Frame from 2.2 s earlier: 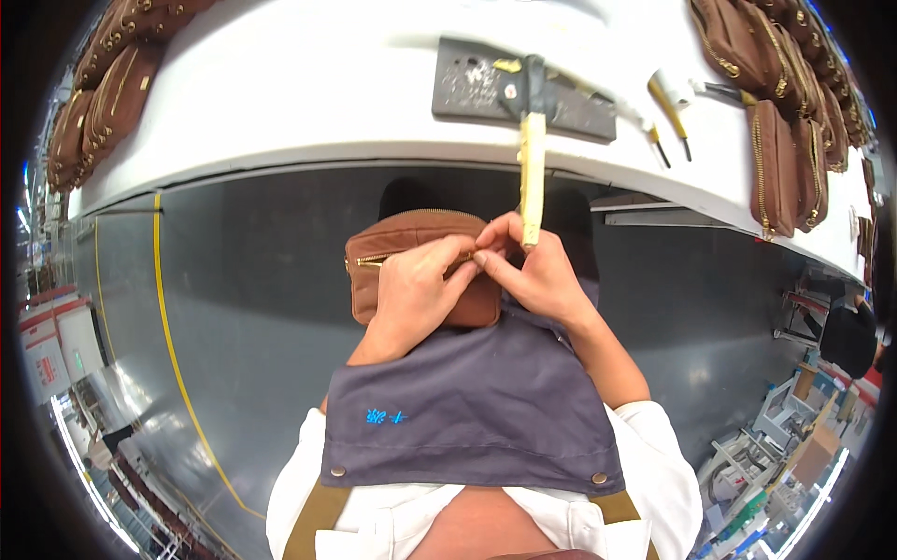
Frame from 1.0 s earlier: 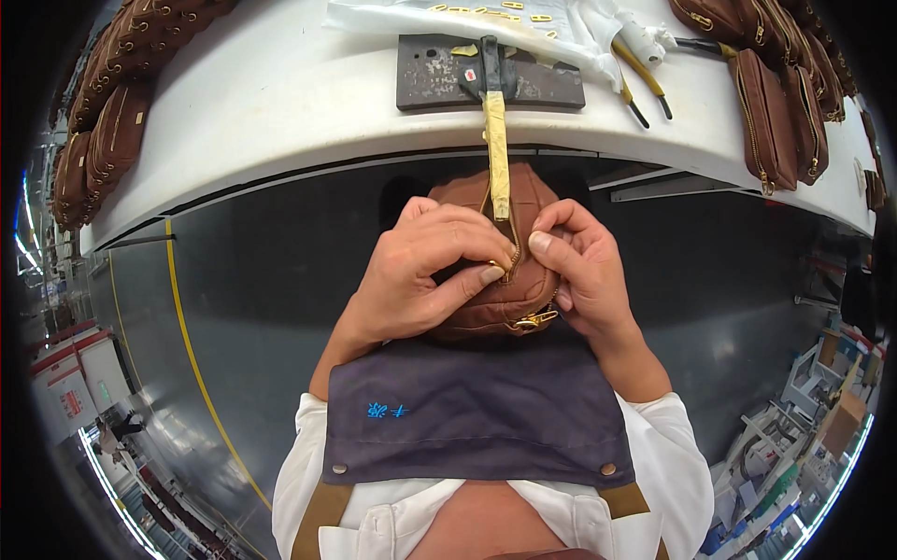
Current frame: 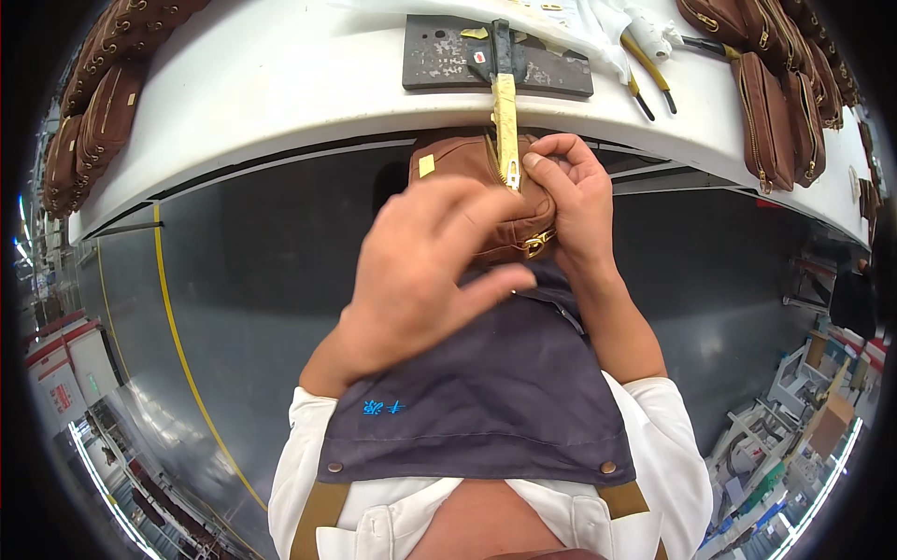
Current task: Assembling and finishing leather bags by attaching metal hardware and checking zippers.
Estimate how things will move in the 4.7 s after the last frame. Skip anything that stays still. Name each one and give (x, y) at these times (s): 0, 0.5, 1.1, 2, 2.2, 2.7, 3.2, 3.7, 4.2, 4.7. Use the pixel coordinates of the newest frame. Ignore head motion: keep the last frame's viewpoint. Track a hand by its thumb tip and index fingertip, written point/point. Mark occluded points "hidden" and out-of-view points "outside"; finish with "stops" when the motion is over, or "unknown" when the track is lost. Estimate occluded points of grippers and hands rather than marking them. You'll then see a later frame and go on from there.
hammer with white cloth-wrapped head: (698, 43) (698, 43) (705, 29) (674, 132) (648, 177) (651, 190) (669, 201) (616, 214) (724, 65) (696, 69)
left hand: (505, 260)/(508, 196) (493, 249)/(527, 203) (499, 245)/(531, 200) (502, 240)/(534, 198) (501, 240)/(536, 197) (499, 240)/(536, 197) (495, 237)/(534, 195) (495, 238)/(533, 200) (495, 240)/(535, 199) (493, 252)/(530, 208)
right hand: (529, 156)/(533, 146) (562, 150)/(552, 148) (710, 36)/(706, 20) (692, 167)/(668, 146) (671, 201)/(658, 153) (663, 211)/(650, 166) (676, 208)/(671, 163) (651, 218)/(636, 180) (729, 90)/(727, 63) (575, 162)/(579, 179)

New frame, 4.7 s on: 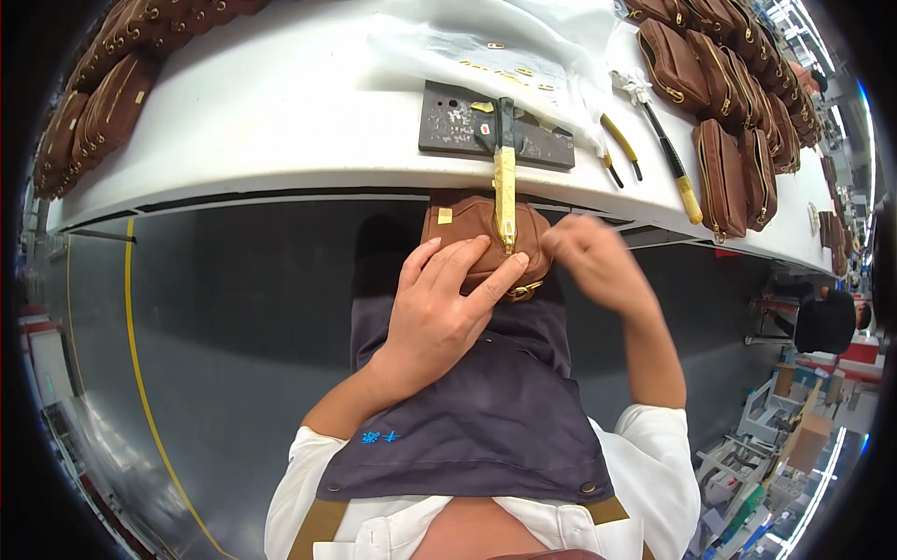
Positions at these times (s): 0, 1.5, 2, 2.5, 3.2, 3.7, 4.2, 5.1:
brown leather zippered bag: (486, 245) (395, 286) (395, 287) (389, 289) (392, 314) (392, 307) (393, 309) (397, 322)
left hand: (481, 299)/(518, 260) (421, 318)/(406, 310) (415, 315)/(401, 318) (363, 270)/(378, 268) (342, 258)/(361, 238) (351, 270)/(351, 242) (379, 294)/(366, 240) (387, 298)/(391, 255)
right hand: (554, 223)/(555, 238) (456, 282)/(455, 256) (437, 276)/(443, 252) (396, 321)/(403, 317) (404, 251)/(393, 246) (417, 253)/(416, 235) (408, 275)/(418, 263) (405, 300)/(406, 260)

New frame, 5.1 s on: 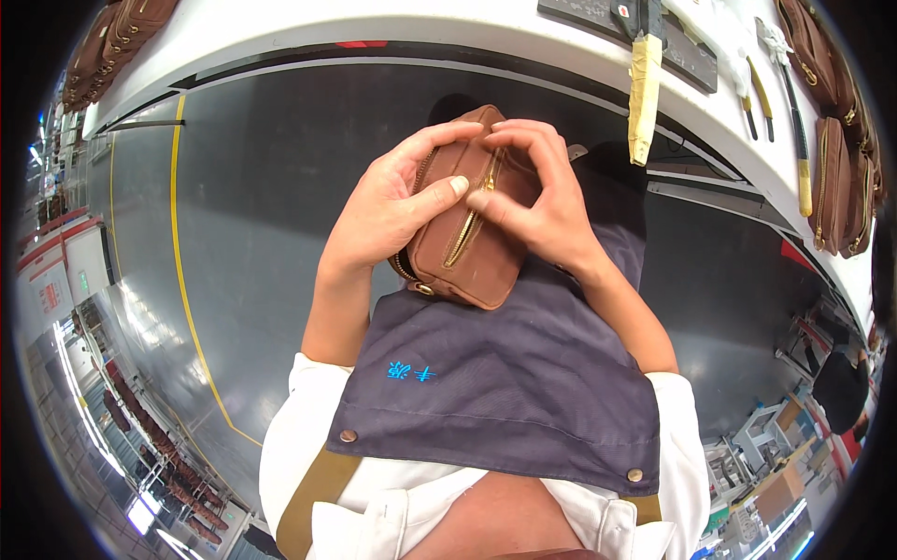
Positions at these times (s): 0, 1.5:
brown leather zippered bag: (469, 213) (495, 249)
hammer with white cloth-wrapped head: (795, 116) (787, 100)
left hand: (464, 181)/(478, 131) (483, 229)/(515, 181)
right hand: (484, 189)/(495, 141) (767, 129)/(774, 119)

